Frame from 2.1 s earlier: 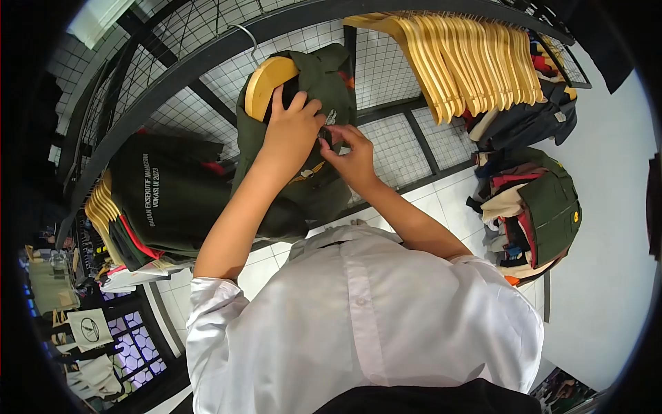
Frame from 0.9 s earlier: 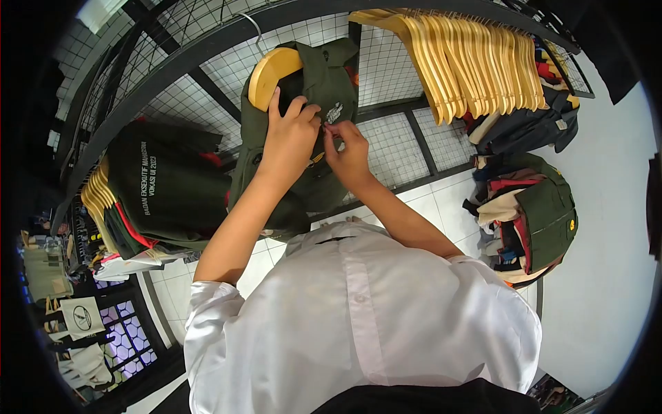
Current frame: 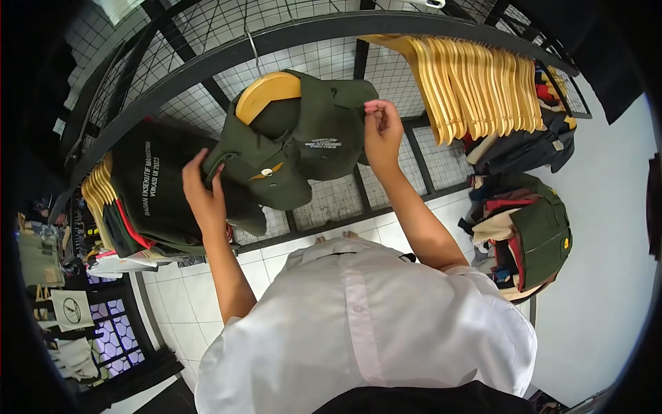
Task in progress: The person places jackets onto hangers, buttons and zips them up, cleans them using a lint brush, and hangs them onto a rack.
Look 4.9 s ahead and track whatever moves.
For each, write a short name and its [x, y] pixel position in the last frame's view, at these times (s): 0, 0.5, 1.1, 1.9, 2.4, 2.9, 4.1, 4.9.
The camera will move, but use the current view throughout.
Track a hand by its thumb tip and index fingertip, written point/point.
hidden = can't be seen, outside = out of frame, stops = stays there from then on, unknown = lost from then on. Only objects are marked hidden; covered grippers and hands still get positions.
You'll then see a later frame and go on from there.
dark green jacket on wooden hanger: [293, 150] [282, 149] [288, 162] [269, 148] [271, 146] [275, 163] [283, 225] [258, 281]
white lint brush: [426, 3] outside [429, 6] [291, 168] [253, 170] [243, 241] [282, 349] [268, 320]
left hand: [217, 166]/[199, 152] [195, 182]/[186, 181] [211, 207]/[209, 211] [206, 223]/[201, 220] [207, 242]/[206, 242] [209, 272]/[210, 275] [278, 376]/[274, 371] [238, 381]/[246, 372]
right hand: [369, 113]/[367, 102] outside [356, 73]/[355, 66] [296, 183]/[301, 168] [258, 190]/[263, 178] [259, 241]/[256, 231] [293, 351]/[289, 342] [274, 347]/[270, 340]

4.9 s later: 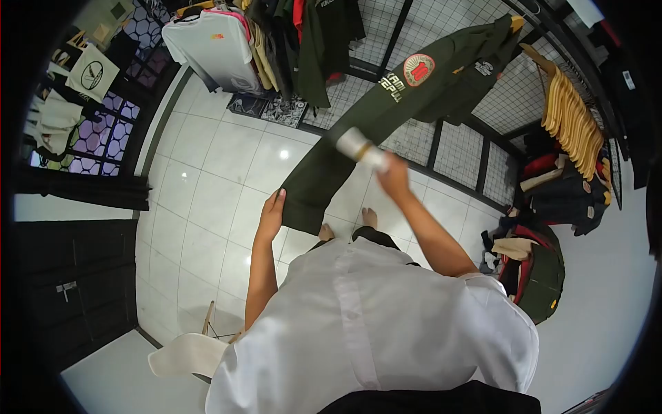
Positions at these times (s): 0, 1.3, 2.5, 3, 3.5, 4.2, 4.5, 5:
dark green jacket on wooden hanger: [445, 83] [456, 74] [487, 53] [471, 50] [458, 41] [459, 44] [456, 47] [465, 47]
white lint brush: [362, 151] [430, 118] [442, 95] [409, 120] [421, 92] [382, 95] [409, 90] [415, 81]
left hand: [282, 189]/[292, 190] [284, 186]/[288, 192] [465, 55]/[462, 51] [439, 44]/[436, 39] [419, 23]/[416, 15] [423, 28]/[419, 21] [418, 24]/[413, 15] [430, 24]/[427, 19]
right hand: [372, 166]/[377, 154] [433, 133]/[442, 127] [448, 98]/[442, 103] [405, 113]/[399, 121] [415, 96]/[404, 96] [385, 94]/[376, 102] [409, 93]/[398, 100] [412, 91]/[400, 92]

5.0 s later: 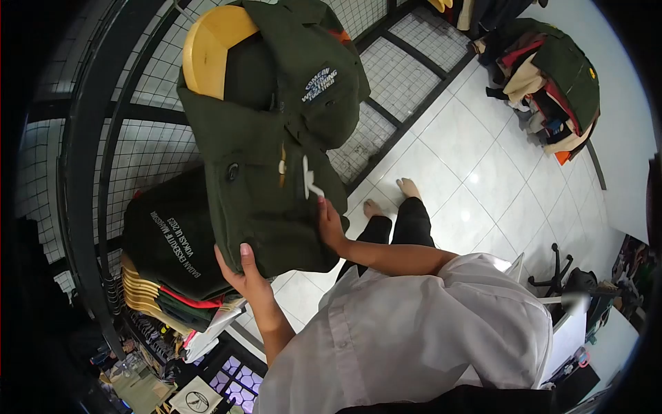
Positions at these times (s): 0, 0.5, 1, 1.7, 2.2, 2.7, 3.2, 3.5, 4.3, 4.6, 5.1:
dark green jacket on wooden hanger: [279, 145] [274, 144] [263, 145] [289, 135] [291, 100] [277, 121] [268, 122] [260, 118] [273, 119] [275, 119] [271, 125]
white lint brush: [309, 179] [286, 208] [301, 174] [297, 113] [313, 43] [321, 114] [318, 95] [320, 93] [335, 119] [334, 120] [340, 114]
left hand: [241, 244]/[228, 229] [240, 238]/[240, 224] [223, 239]/[225, 223] [234, 228]/[219, 220] [205, 208]/[189, 209] [191, 212]/[179, 212] [187, 206]/[177, 205] [190, 201]/[179, 201] [200, 203]/[187, 207] [207, 201]/[195, 203] [204, 212]/[191, 215]
right hand: [324, 198]/[320, 206] [302, 219]/[307, 204] [313, 189]/[316, 177] [322, 122]/[329, 102] [357, 53]/[357, 31] [351, 91]/[350, 80] [351, 96]/[346, 85] [353, 91]/[354, 84] [365, 101]/[362, 100] [362, 107]/[365, 103] [370, 105]/[365, 93]

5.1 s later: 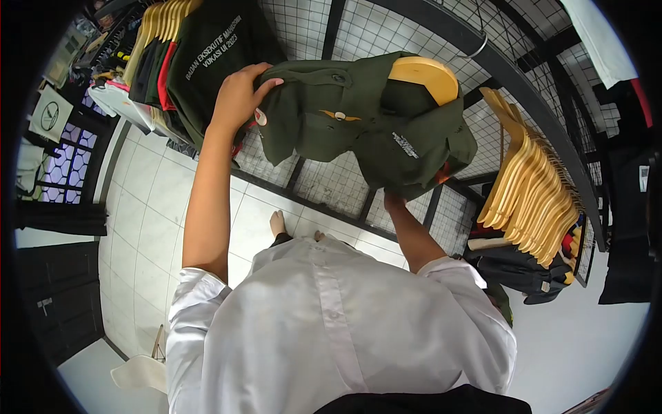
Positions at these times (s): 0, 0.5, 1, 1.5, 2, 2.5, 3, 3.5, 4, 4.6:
dark green jacket on wooden hanger: [360, 122] [362, 128] [380, 132] [400, 143] [397, 150] [383, 158] [391, 161] [380, 143] [349, 190] [322, 218]
white lint brush: [363, 168] [369, 172] [394, 197] [420, 175] [395, 201] [439, 218] [446, 183] [378, 240] [407, 219] [262, 282]
left hand: [277, 80]/[269, 67] [275, 87]/[267, 79] [288, 73]/[281, 63] [416, 138]/[421, 120] [402, 152]/[398, 137] [382, 145]/[376, 133] [385, 175]/[389, 142] [373, 249]/[357, 211] [281, 246]/[277, 241] [237, 302]/[236, 299]
right hand: [378, 190]/[386, 183] [378, 188]/[386, 184] [399, 200]/[411, 208] [423, 202]/[435, 210] [409, 227]/[425, 226] [445, 247]/[456, 254] [455, 214]/[429, 228] [384, 237]/[370, 260] [409, 259]/[397, 245] [292, 290]/[294, 282]

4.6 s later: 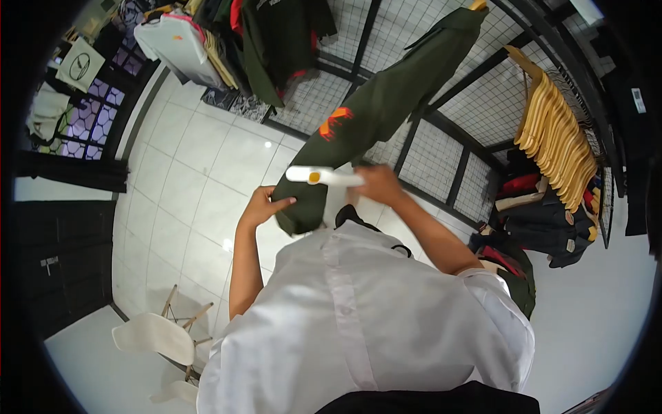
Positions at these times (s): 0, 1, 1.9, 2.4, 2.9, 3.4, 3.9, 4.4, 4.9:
dark green jacket on wooden hanger: [393, 103] [375, 102] [399, 95] [402, 96] [410, 95] [411, 90] [393, 83] [422, 63] [426, 55]
white lint brush: [322, 177] [294, 197] [321, 148] [302, 231] [340, 163] [292, 219] [321, 216] [397, 99] [422, 75]
left hand: [293, 194]/[289, 196] [252, 222]/[257, 229] [263, 246]/[264, 247] [276, 241]/[278, 239] [286, 249]/[287, 248] [285, 251]/[285, 248] [255, 248]/[259, 243] [432, 100]/[408, 60] [440, 90]/[434, 84]
right hand: [353, 186]/[356, 177] [323, 211]/[325, 204] [342, 186]/[348, 176] [324, 244]/[331, 239] [356, 188]/[365, 173] [316, 239]/[321, 229] [353, 209]/[343, 205] [392, 110]/[383, 114] [429, 93]/[411, 98]

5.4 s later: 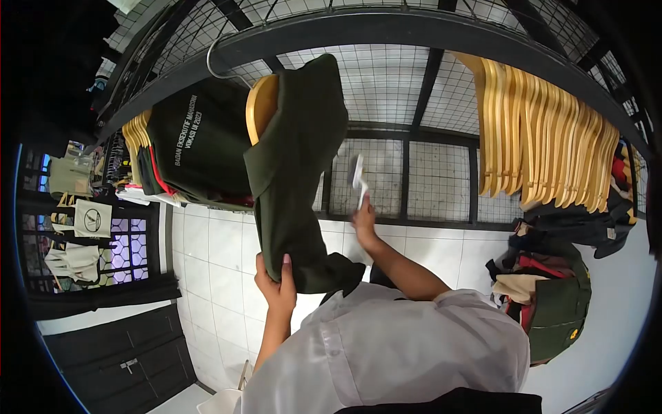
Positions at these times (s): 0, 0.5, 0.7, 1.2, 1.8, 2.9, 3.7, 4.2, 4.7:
dark green jacket on wooden hanger: [298, 166] [299, 172] [301, 170] [304, 169] [285, 168] [313, 147] [340, 186] [339, 221] [328, 205]
white lint brush: [360, 181] [338, 236] [355, 171] [333, 170] [316, 152] [379, 229] [308, 341] [337, 335] [315, 327]
left hand: [286, 257]/[280, 249] [290, 257]/[283, 254] [287, 263]/[281, 255] [277, 250]/[276, 249] [242, 244]/[240, 245] [322, 244]/[305, 230] [328, 341]/[326, 334] [321, 346]/[322, 343] [339, 351]/[336, 351]
right hand: [366, 193]/[353, 208] [334, 237]/[339, 244] [362, 189]/[349, 197] [341, 176]/[340, 184] [326, 160]/[328, 167] [395, 218]/[402, 221] [312, 346]/[320, 330] [341, 345]/[358, 342] [321, 340]/[343, 337]

